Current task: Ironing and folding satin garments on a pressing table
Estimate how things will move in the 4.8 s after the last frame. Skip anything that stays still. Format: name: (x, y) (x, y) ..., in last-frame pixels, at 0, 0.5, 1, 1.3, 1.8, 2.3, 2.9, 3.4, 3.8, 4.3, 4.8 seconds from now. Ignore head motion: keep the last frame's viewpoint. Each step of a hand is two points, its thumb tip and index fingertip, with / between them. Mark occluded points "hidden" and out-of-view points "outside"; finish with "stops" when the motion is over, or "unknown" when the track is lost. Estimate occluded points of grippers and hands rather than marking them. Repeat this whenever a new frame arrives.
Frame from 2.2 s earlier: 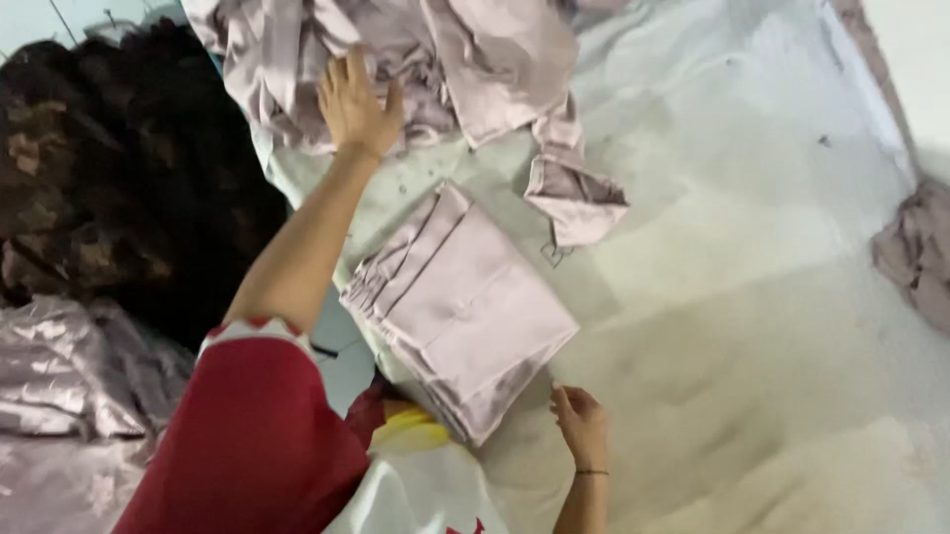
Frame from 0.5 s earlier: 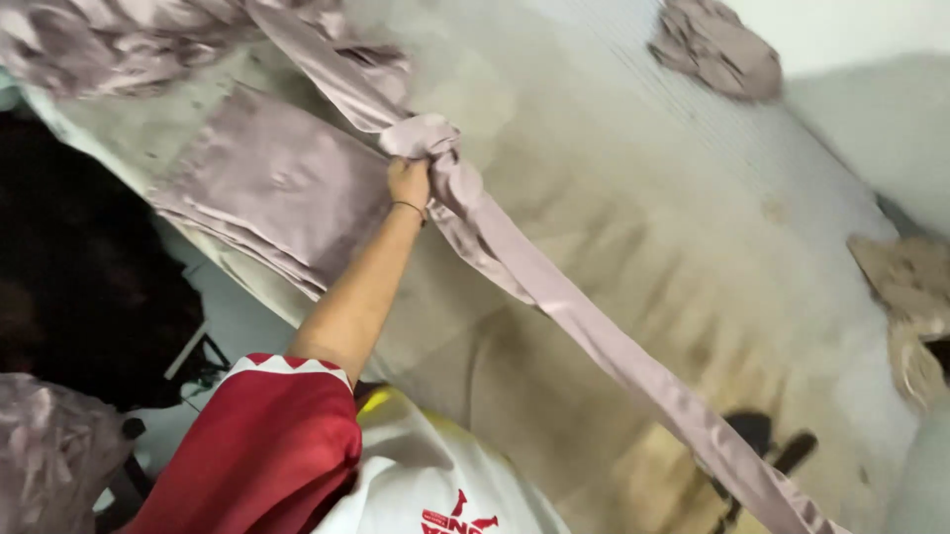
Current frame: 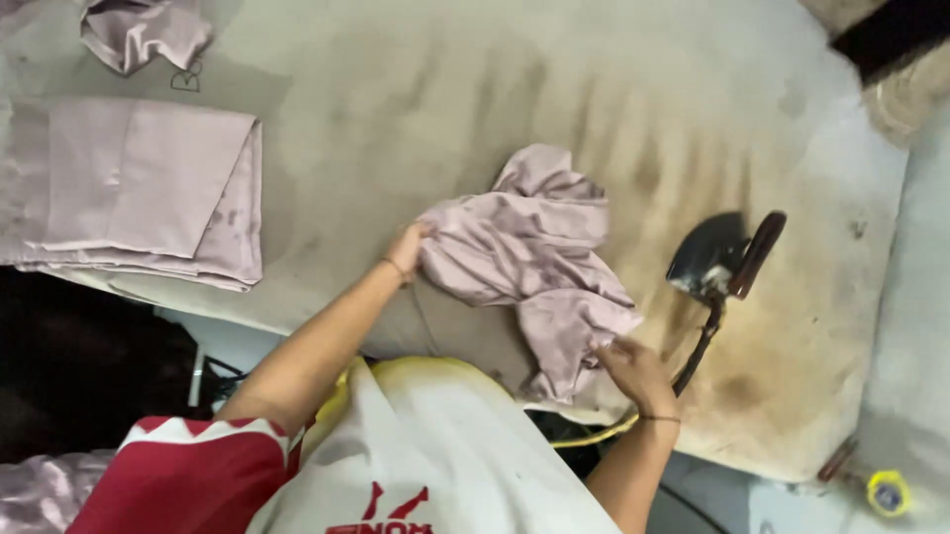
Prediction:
pink satin trousers: (527, 260) (528, 254) (520, 293) (512, 300) (373, 437) outside outside outside outside outside outside
left hand: (432, 228)/(432, 224) (498, 278)/(514, 240) (546, 206)/(534, 236) (494, 300)/(519, 223) (293, 390)/(301, 390) outside outside outside outside outside outside
right hand: (587, 345)/(601, 339) (539, 275)/(539, 255) (535, 295)/(570, 255) (490, 309)/(541, 283) (335, 437)/(372, 394) (153, 525)/(102, 498) outside outside/(12, 521) outside outside outside

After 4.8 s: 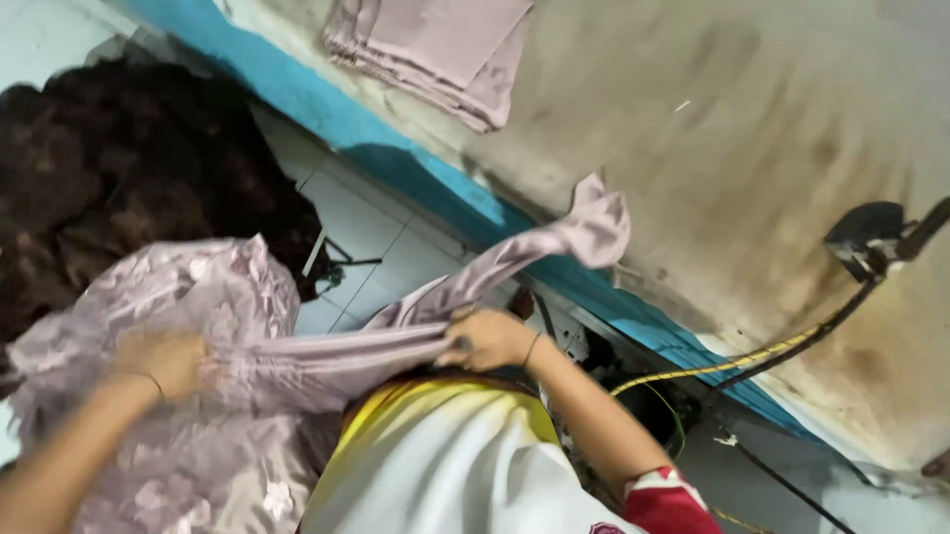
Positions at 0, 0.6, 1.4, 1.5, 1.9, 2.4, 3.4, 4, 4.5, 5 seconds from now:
pink satin trousers: (378, 341) (415, 298) (524, 243) (543, 240) (562, 232) (579, 225) (625, 425) (757, 303) outside outside
left hand: (230, 380)/(199, 354) (181, 156)/(229, 165) (343, 159)/(323, 134) (359, 174)/(335, 130) (390, 139)/(378, 131) (431, 156)/(411, 116) (521, 321)/(542, 284) outside unknown
right hand: (440, 362)/(462, 349) (580, 403)/(595, 385) (711, 325)/(745, 315) (753, 309)/(785, 321) (835, 278)/(908, 262) (872, 289)/(899, 276) unknown

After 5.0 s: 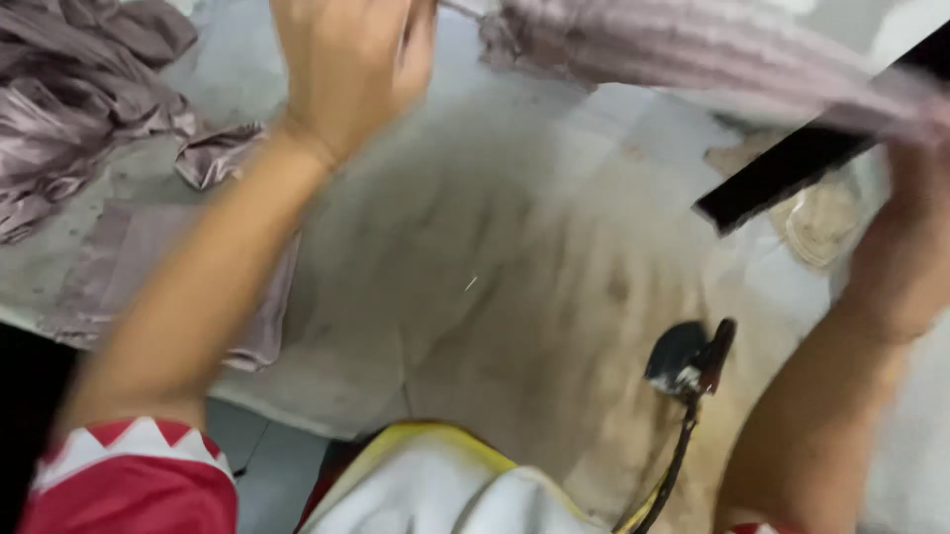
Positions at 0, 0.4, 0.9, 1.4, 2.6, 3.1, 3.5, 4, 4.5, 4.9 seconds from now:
pink satin trousers: (698, 52) (476, 248) (474, 275) (474, 280) (471, 267) (467, 249) (460, 230) stops
black steam iron: (689, 359) (689, 359) (689, 359) (691, 366) (478, 382) (458, 381) (456, 371) (387, 360) (516, 314) (537, 252)
left hand: outside/(409, 14) (371, 327)/(377, 316) (368, 373)/(372, 356) (367, 365)/(353, 349) (369, 363)/(358, 340) (362, 363)/(357, 342) (345, 359)/(335, 340) (290, 372)/(278, 370) (363, 368)/(342, 346) (364, 357)/(341, 342)
right hand: (910, 116)/(877, 97) (545, 374)/(544, 362) (538, 421)/(535, 405) (713, 358)/(738, 367) (479, 382)/(488, 372) (453, 402)/(454, 343) (436, 354)/(464, 325) (369, 344)/(396, 340) (517, 282)/(531, 297) (538, 220)/(555, 234)

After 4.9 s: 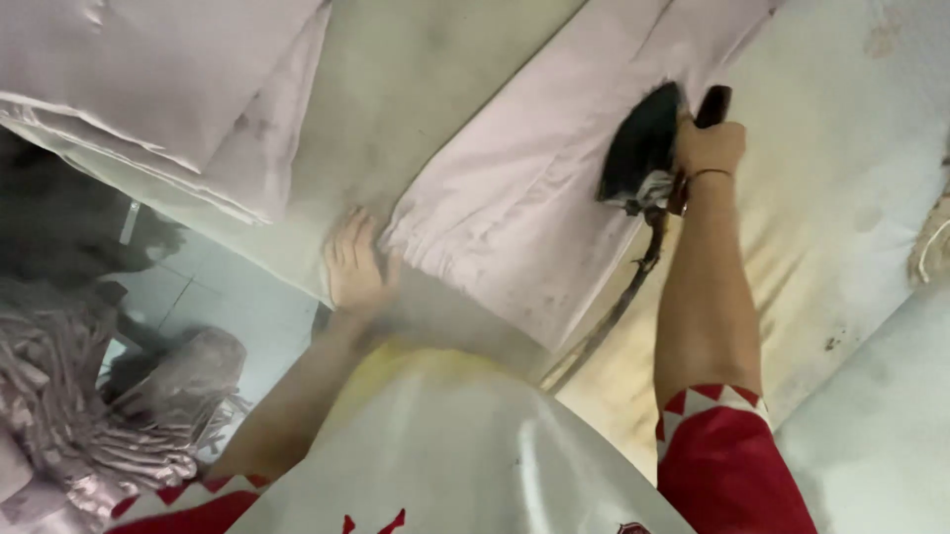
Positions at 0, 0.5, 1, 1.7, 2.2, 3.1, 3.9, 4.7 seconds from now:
pink satin trousers: (572, 141) (572, 141) (572, 141) (572, 141) (561, 172) (713, 34) outside (601, 128)
black steam iron: (656, 148) (574, 97) (500, 207) (673, 362) (688, 382) stops
left hand: (399, 249)/(374, 219) (389, 246)/(367, 217) (384, 242)/(363, 211) (386, 233)/(357, 213) (380, 219)/(365, 199) outside outside (529, 58)/(518, 22)
right hand: (691, 113)/(698, 143) (605, 47)/(614, 74) (530, 198)/(537, 208) (719, 378)/(762, 397) (556, 327)/(573, 316) outside outside (615, 180)/(645, 143)

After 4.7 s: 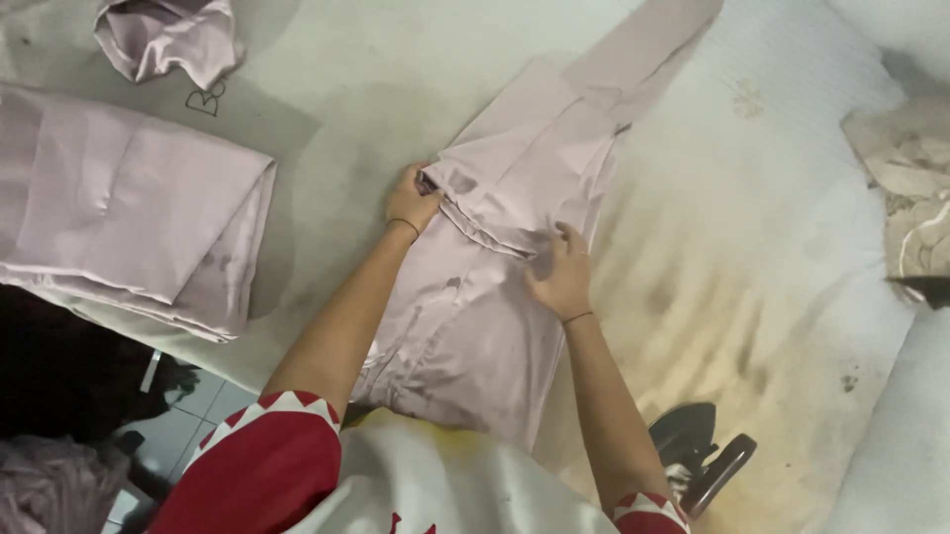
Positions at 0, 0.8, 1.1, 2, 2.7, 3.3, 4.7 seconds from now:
pink satin trousers: (505, 230) (494, 254) (476, 317) (479, 312) (487, 280) (507, 246) (515, 265)
left hand: (441, 189)/(428, 166) (425, 195)/(427, 183) (395, 292)/(397, 278) (361, 364)/(366, 358) (475, 406)/(496, 373) (516, 137)/(510, 140) (612, 178)/(615, 162)
right hand: (526, 269)/(543, 235) (559, 274)/(558, 262) (545, 368)/(543, 362) (503, 428)/(504, 425) (586, 233)/(583, 231) (607, 206)/(605, 203) (534, 390)/(533, 392)

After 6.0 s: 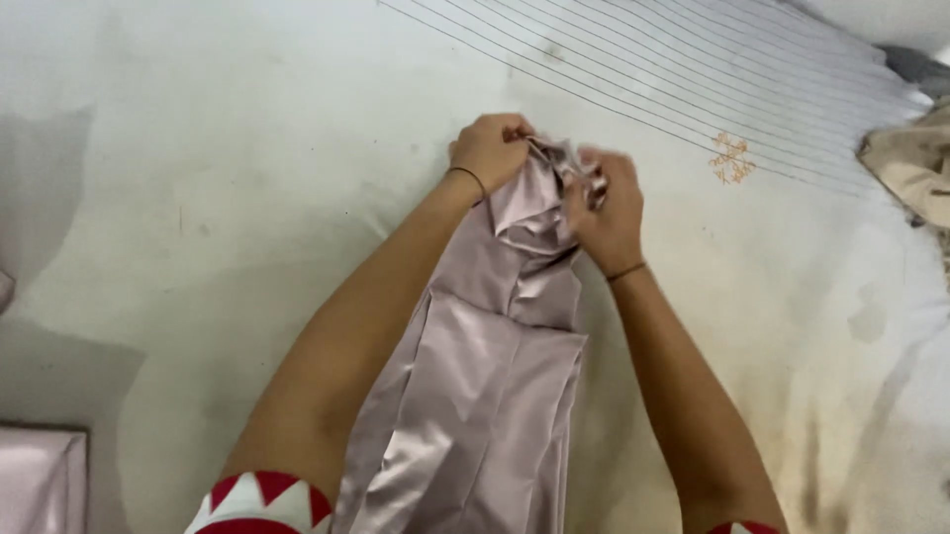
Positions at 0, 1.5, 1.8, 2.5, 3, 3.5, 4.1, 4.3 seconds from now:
pink satin trousers: (482, 363) (511, 342) (498, 398) outside outside outside outside outside
right hand: (571, 186)/(576, 160) outside outside outside outside outside outside outside

